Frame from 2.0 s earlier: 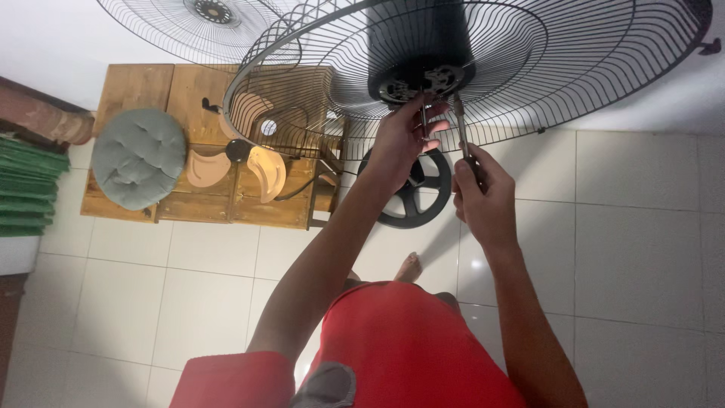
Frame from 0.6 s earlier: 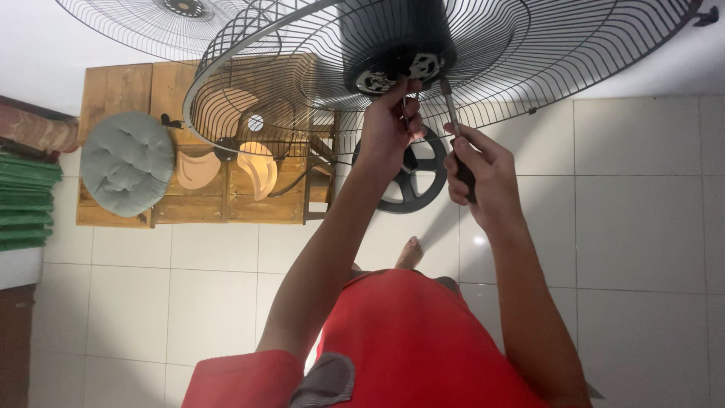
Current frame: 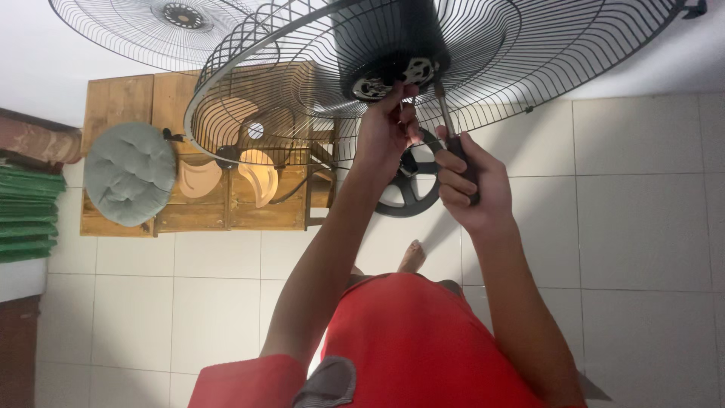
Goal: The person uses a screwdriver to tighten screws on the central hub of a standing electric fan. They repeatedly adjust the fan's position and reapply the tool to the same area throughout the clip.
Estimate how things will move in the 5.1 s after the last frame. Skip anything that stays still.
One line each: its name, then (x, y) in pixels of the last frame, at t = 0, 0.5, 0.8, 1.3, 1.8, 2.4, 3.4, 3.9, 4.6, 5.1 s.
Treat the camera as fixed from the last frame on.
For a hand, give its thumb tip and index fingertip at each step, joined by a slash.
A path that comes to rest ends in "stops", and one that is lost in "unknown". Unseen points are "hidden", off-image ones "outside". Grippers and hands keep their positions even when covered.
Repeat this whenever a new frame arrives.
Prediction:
black-handled screwdriver: (452, 138) (453, 138) (451, 139) (448, 143) (448, 140) (450, 141) (423, 141) (414, 152) stops
black standing fan with rear wire guard: (394, 70) (396, 70) (399, 73) (394, 75) (394, 75) (395, 76) (373, 80) (373, 80) (352, 80) (354, 85)
left hand: (397, 83)/(416, 93) (396, 84)/(416, 92) (399, 87)/(416, 99) (401, 91)/(409, 107) (401, 91)/(409, 107) (402, 93)/(406, 110) (408, 113)/(432, 107) (379, 139)/(390, 137) (353, 98)/(365, 103) (358, 101)/(369, 111)
right hand: (468, 137)/(443, 134) (467, 134)/(440, 133) (441, 144)/(441, 145) (444, 138)/(429, 141) (449, 138)/(432, 142) (439, 146)/(442, 152) (440, 142)/(417, 147) (432, 155)/(405, 169) (430, 160)/(402, 166) (403, 163)/(405, 172)

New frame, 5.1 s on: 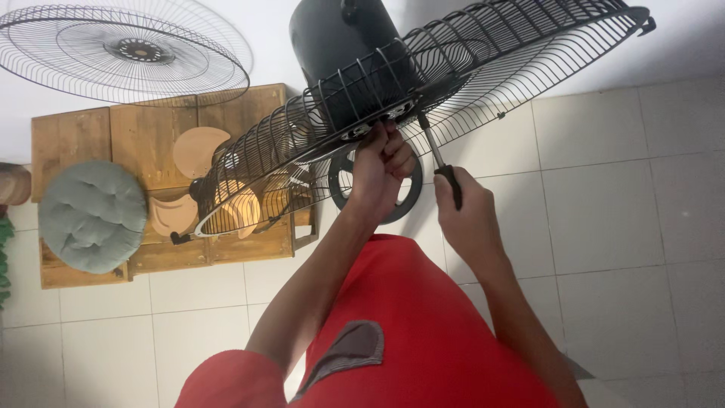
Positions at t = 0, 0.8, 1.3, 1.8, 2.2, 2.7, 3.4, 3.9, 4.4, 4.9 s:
black-handled screwdriver: (442, 165) (446, 162) (449, 165) (445, 165) (447, 166) (445, 159) (443, 157) (463, 163) (440, 156) (439, 168)
left hand: (379, 122)/(394, 130) (384, 126)/(394, 132) (386, 126)/(394, 136) (387, 127)/(396, 135) (384, 124)/(401, 136) (378, 122)/(399, 133) (379, 122)/(397, 134) (381, 125)/(400, 135) (379, 124)/(397, 133) (419, 128)/(434, 136)
right hand: (438, 176)/(436, 183) (441, 178)/(430, 166) (450, 167)/(421, 152) (439, 179)/(445, 146) (460, 164)/(429, 143) (442, 171)/(447, 134) (434, 167)/(437, 136) (475, 154)/(439, 132) (434, 168)/(432, 126) (431, 164)/(426, 142)

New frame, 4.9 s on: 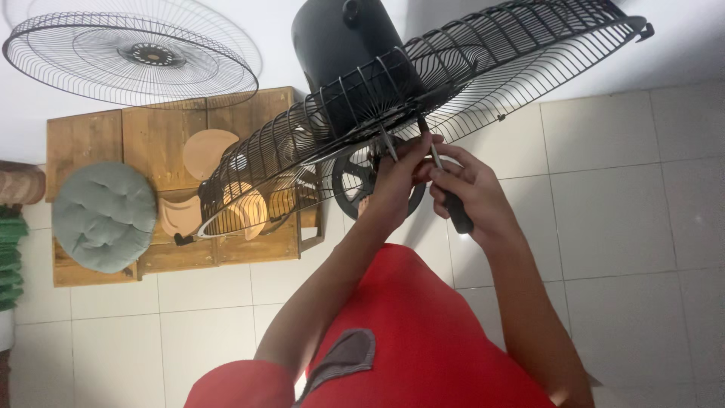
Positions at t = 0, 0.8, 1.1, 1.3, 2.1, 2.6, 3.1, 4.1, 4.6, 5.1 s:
black-handled screwdriver: (442, 175) (443, 169) (443, 166) (446, 165) (458, 165) (448, 183) (451, 187) (460, 185) (452, 197) (453, 197)
black standing fan with rear wire guard: (372, 111) (374, 110) (366, 107) (365, 113) (376, 110) (365, 123) (378, 134) (390, 140) (390, 144) (391, 148)
left hand: (422, 135)/(437, 142) (407, 123)/(434, 119) (401, 144)/(429, 130) (403, 128)/(417, 116) (252, 253)/(245, 255) (350, 1)/(371, 16) (397, 24)/(388, 30) (410, 32)/(409, 35) stops
right hand: (434, 171)/(429, 149) (459, 175)/(442, 188) (459, 170)/(444, 187) (461, 168)/(448, 186) (475, 165)/(460, 182) (463, 189)/(442, 203) (462, 194)/(449, 211) (461, 195)/(466, 187) (469, 205)/(439, 194) (446, 215)/(456, 194)

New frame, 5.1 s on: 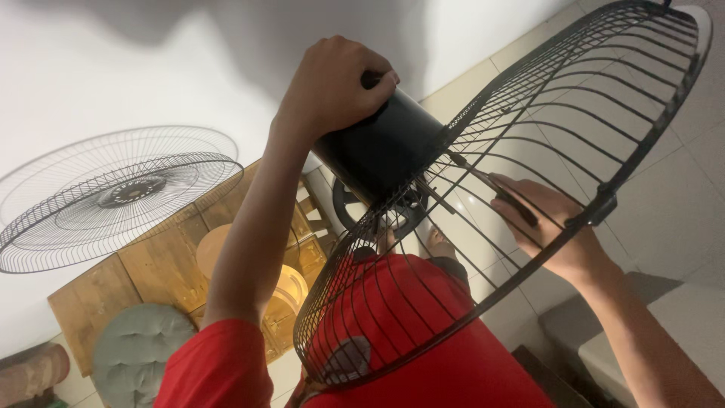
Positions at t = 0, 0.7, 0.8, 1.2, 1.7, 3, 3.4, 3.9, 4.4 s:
black-handled screwdriver: (498, 190) (501, 189) (505, 192) (495, 202) (502, 198) (490, 203) (499, 197) (497, 204) (498, 198)
right hand: (501, 209)/(500, 186) (503, 206)/(505, 201) (506, 206)/(507, 201) (512, 200)/(490, 209) (500, 209)/(495, 189) (508, 209)/(504, 223) (502, 215)/(504, 222) (510, 208)/(503, 231) (492, 215)/(494, 217)

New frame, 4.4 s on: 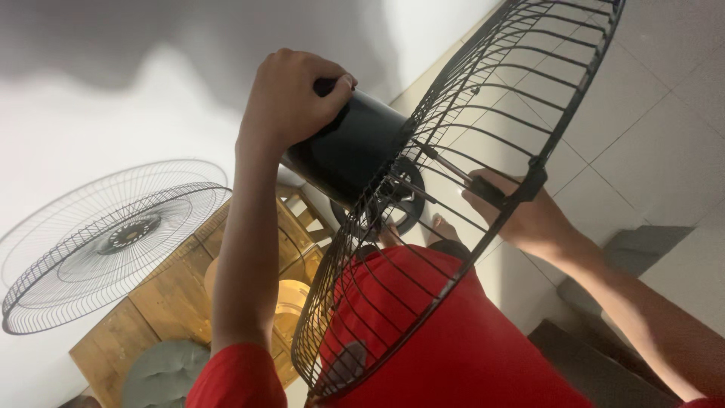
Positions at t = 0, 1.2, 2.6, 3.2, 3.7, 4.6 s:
right hand: (467, 198)/(470, 199) (489, 169)/(458, 184) (472, 191)/(470, 187) (476, 181)/(468, 206) (464, 199)/(464, 192) (475, 194)/(467, 182)

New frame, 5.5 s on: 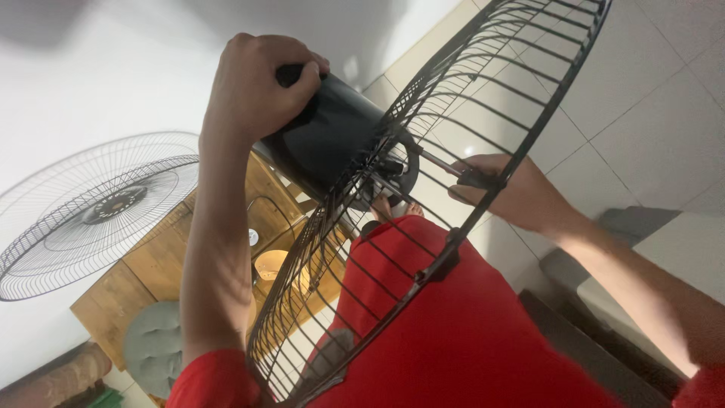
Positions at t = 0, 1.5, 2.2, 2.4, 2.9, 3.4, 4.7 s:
black-handled screwdriver: (458, 173) (459, 167) (459, 163) (456, 164) (459, 159) (454, 164) (452, 158)
right hand: (456, 193)/(456, 181) (459, 183)/(460, 155) (459, 174)/(461, 156) (463, 186)/(465, 160) (454, 172)/(464, 155) (460, 172)/(455, 182) (456, 159)/(457, 180)

